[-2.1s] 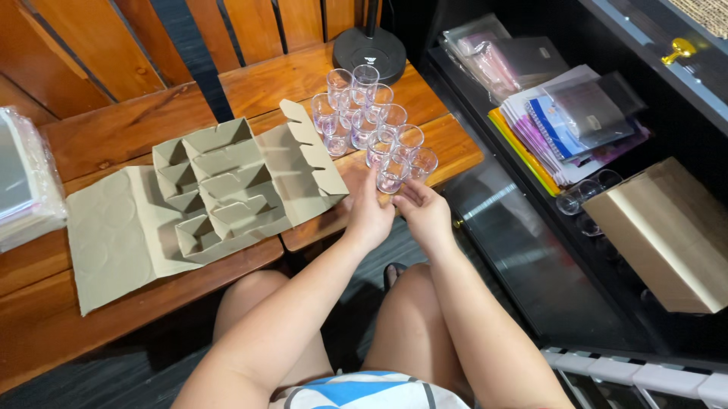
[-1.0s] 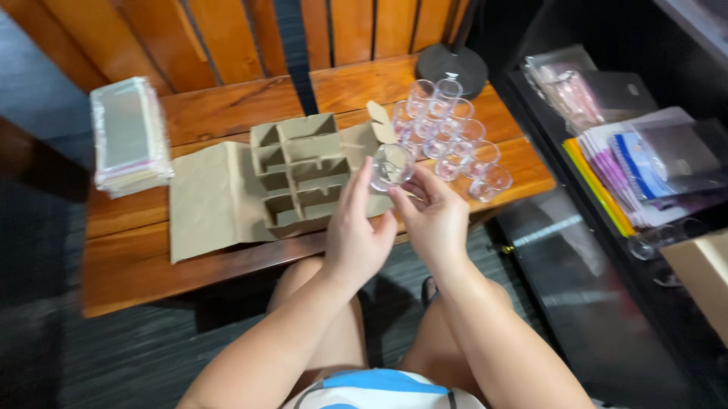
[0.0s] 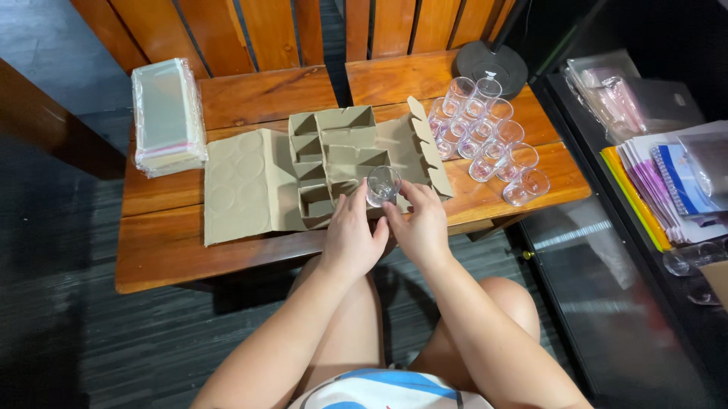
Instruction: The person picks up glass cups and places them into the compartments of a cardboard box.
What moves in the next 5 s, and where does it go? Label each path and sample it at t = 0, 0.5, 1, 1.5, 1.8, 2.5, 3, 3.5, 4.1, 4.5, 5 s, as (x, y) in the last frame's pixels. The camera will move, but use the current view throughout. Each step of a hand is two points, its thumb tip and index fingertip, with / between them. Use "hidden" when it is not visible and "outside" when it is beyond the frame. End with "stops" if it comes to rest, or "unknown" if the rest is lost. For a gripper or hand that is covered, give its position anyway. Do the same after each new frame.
clear shot glass: (527, 187) (527, 187) (527, 187) (527, 187) (527, 187) (527, 184) (529, 191) (469, 149) (384, 155) (370, 160) (365, 167)
left hand: (384, 221)/(365, 180) (379, 221)/(363, 192) (379, 219)/(360, 186) (426, 197)/(416, 158) (519, 211)/(511, 183) (517, 207)/(512, 176) (522, 215)/(518, 179) (461, 188)/(449, 151) (357, 163)/(358, 144) (345, 153)/(350, 148) (345, 151)/(344, 158)
right hand: (388, 205)/(398, 182) (385, 205)/(398, 179) (385, 205)/(396, 176) (435, 196)/(441, 172) (548, 195)/(566, 180) (511, 199)/(538, 179) (514, 205)/(541, 185) (458, 176)/(489, 144) (381, 171)/(390, 138) (377, 173)/(370, 145) (368, 175)/(357, 154)

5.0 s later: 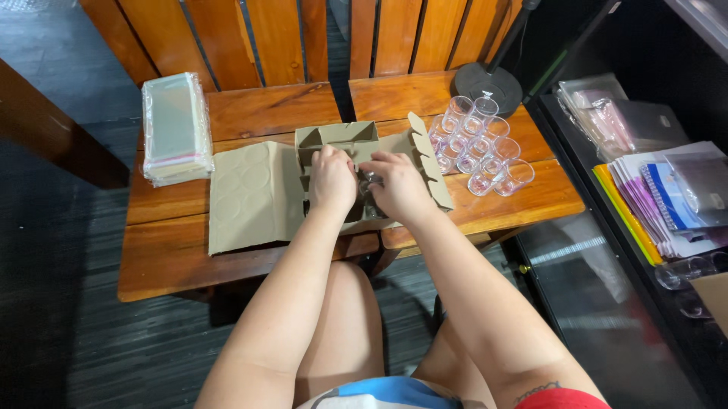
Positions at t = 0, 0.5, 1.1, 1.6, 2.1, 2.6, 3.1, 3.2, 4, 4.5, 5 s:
clear shot glass: (486, 176) (486, 176) (486, 176) (485, 173) (483, 174) (495, 174) (404, 127) (390, 128) (373, 149) (367, 160) (365, 156)
left hand: (351, 165)/(349, 171) (346, 167)/(347, 174) (479, 176)/(480, 165) (490, 191)/(470, 168) (492, 201)/(474, 167) (506, 210)/(482, 166) (395, 163)/(388, 122) (378, 159)/(378, 125) (363, 176)/(361, 143) (363, 173)/(354, 165) (308, 165)/(294, 144)
right hand: (373, 187)/(363, 168) (372, 187)/(367, 172) (506, 181)/(512, 173) (488, 191)/(503, 180) (472, 194)/(497, 178) (484, 189)/(509, 177) (402, 147)/(431, 114) (387, 149)/(414, 117) (376, 157)/(392, 137) (370, 167)/(378, 151) (377, 166)/(383, 142)

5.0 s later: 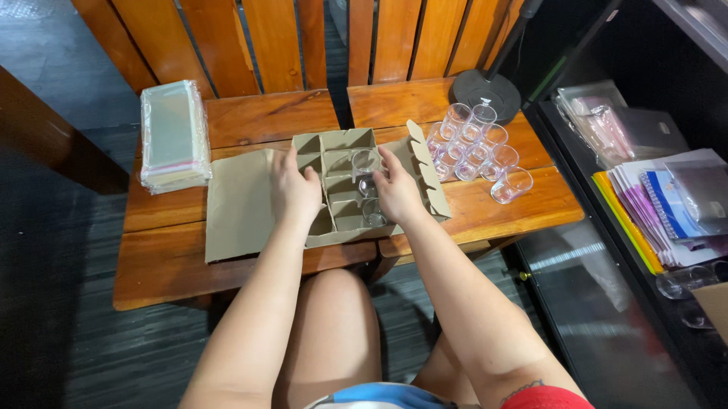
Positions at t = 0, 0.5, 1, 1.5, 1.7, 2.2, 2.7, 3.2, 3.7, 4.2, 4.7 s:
clear shot glass: (512, 185) (512, 185) (512, 185) (510, 184) (511, 186) (513, 185) (524, 160) (401, 126) (357, 134) (350, 141) (354, 141)
left hand: (307, 171)/(293, 150) (308, 176)/(294, 162) (487, 192)/(488, 175) (491, 210)/(491, 177) (495, 212)/(500, 174) (500, 205)/(503, 171) (502, 188)/(512, 146) (386, 150)/(383, 118) (353, 167)/(350, 155) stops
right hand: (376, 173)/(383, 148) (382, 170)/(387, 140) (531, 169)/(545, 154) (497, 196)/(532, 175) (494, 197)/(526, 176) (495, 194)/(523, 180) (502, 174)/(540, 156) (387, 142)/(413, 111) (365, 148)/(359, 124) (362, 143)/(346, 132) (356, 140)/(349, 133)

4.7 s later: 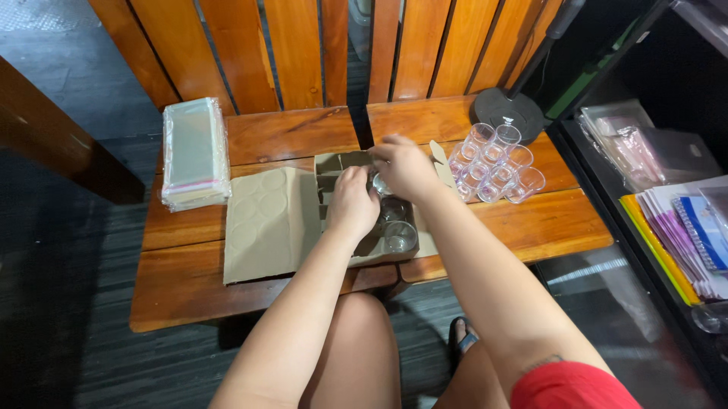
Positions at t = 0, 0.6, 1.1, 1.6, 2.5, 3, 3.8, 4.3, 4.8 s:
left hand: (374, 191)/(371, 171) (374, 193)/(373, 171) (373, 199)/(375, 183) (372, 198)/(369, 186) (361, 206)/(364, 191) (374, 196)/(371, 196) (380, 187)/(371, 188) (393, 182)/(394, 171) (388, 183)/(395, 176)
right hand: (378, 161)/(371, 153) (457, 220)/(461, 208) (437, 219)/(445, 202) (422, 210)/(426, 198) (402, 222)/(401, 195) (378, 245)/(374, 218) (358, 255)/(377, 218) (385, 256)/(386, 238) (410, 249)/(398, 238)

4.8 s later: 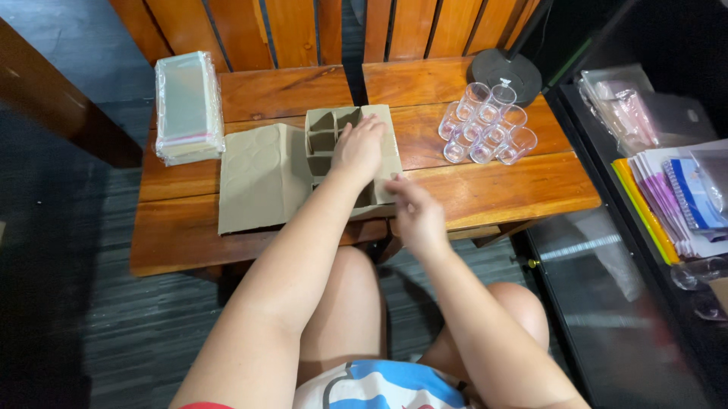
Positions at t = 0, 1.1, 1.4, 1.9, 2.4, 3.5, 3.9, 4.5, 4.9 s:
clear shot glass: (458, 144) (458, 144) (458, 144) (454, 139) (456, 143) (372, 176) (364, 182) (352, 184) (350, 185)
left hand: (378, 137)/(385, 131) (381, 134)/(387, 132) (454, 141)/(447, 120) (453, 156)/(444, 128) (459, 158)/(445, 131) (386, 206)/(372, 179) (380, 216)/(373, 191) (373, 217)/(376, 200) (373, 216)/(373, 211)
right hand: (395, 197)/(384, 185) (404, 205)/(397, 200) (469, 162)/(478, 149) (448, 156)/(469, 143) (445, 158)/(472, 147) (368, 193)/(375, 158) (364, 198)/(364, 162) (356, 199)/(343, 171) (352, 198)/(340, 173)

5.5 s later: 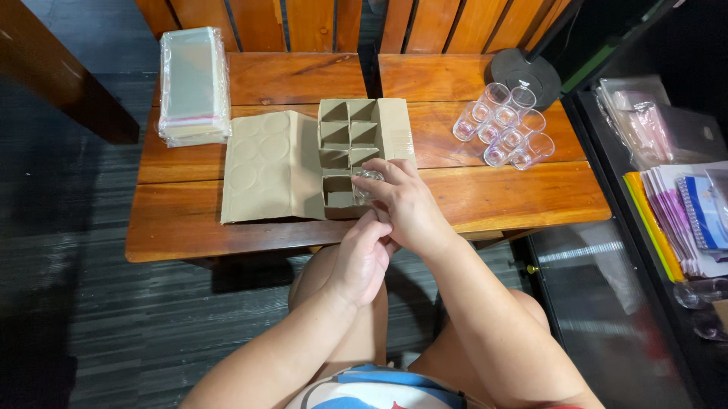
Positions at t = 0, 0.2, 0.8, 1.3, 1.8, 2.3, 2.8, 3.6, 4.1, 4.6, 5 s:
clear shot glass: (502, 148) (502, 148) (502, 148) (502, 148) (502, 148) (502, 148) (500, 141) (491, 140) (381, 132) (370, 146) (368, 150)
left hand: (390, 224)/(394, 216) (389, 223)/(393, 218) (374, 209)/(380, 207) (404, 210)/(414, 208) (477, 224)/(480, 224) (511, 189)/(507, 184) (495, 149)/(484, 136) (490, 162)/(477, 125) (363, 170)/(365, 125) (366, 177)/(354, 137) (368, 176)/(351, 137)
right hand: (376, 201)/(356, 181) (370, 203)/(356, 181) (369, 204)/(362, 190) (383, 202)/(383, 191) (475, 234)/(459, 213) (526, 193)/(529, 183) (495, 162)/(526, 145) (482, 151)/(515, 129) (379, 153)/(403, 114) (368, 166)/(383, 127) (369, 168)/(382, 137)

